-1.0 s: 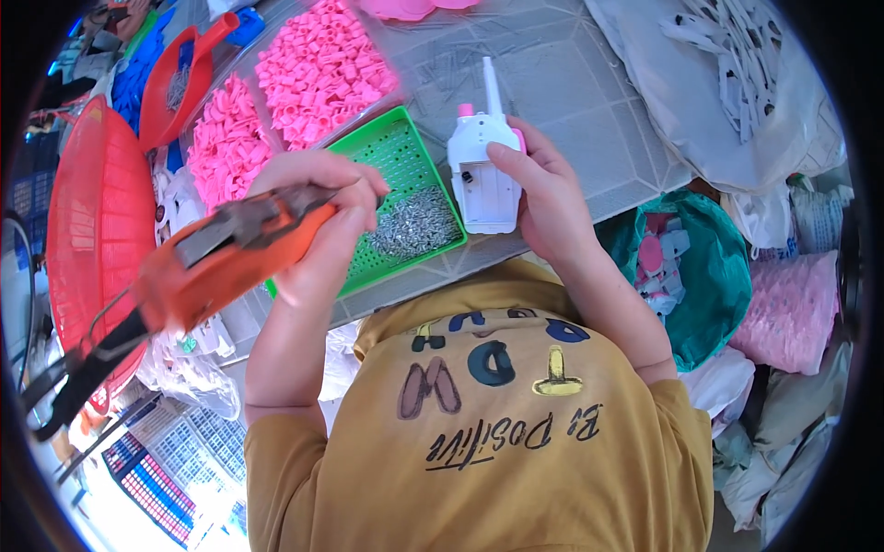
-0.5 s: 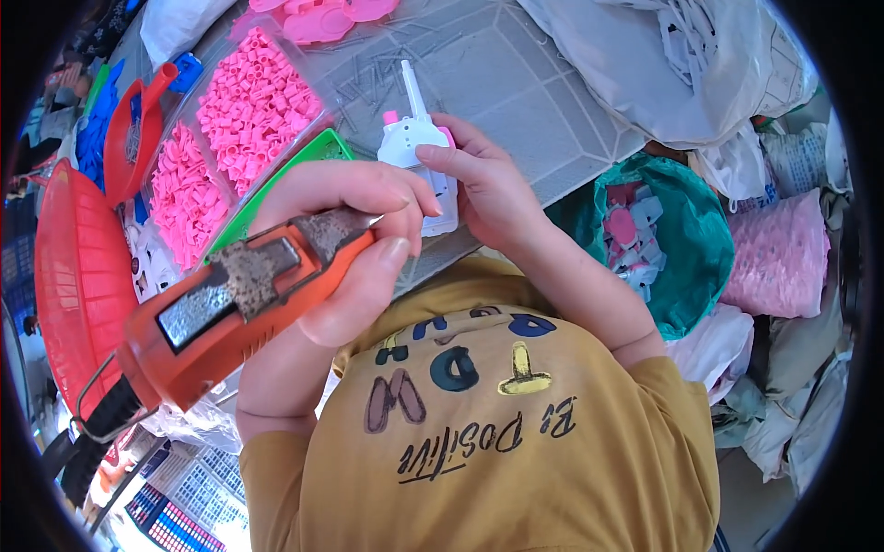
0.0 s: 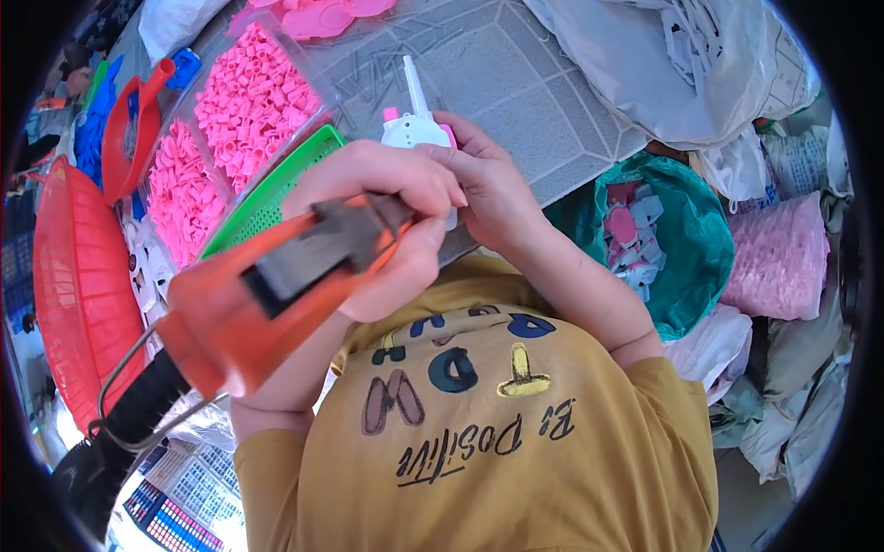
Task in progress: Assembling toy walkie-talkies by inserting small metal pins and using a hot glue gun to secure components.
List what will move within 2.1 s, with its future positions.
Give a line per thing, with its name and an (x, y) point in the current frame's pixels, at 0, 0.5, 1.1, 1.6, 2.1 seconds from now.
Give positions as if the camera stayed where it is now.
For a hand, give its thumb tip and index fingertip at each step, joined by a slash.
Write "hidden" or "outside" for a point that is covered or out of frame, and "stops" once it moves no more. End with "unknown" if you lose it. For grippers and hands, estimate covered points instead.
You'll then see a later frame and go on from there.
white and pink toy walkie-talkie: (416, 141) (428, 167) (422, 125) (461, 99) (460, 77)
orange electric screwdriver: (287, 286) (197, 362) (176, 444) stops
left hand: (435, 225)/(428, 204) (371, 346)/(351, 251) (377, 196)/(366, 151) (420, 213)/(426, 180) (403, 101)/(393, 55)
right hand: (423, 145)/(409, 121) (441, 134)/(420, 116) (491, 78)/(414, 86) (522, 61)/(449, 31) (496, 96)/(455, 26)

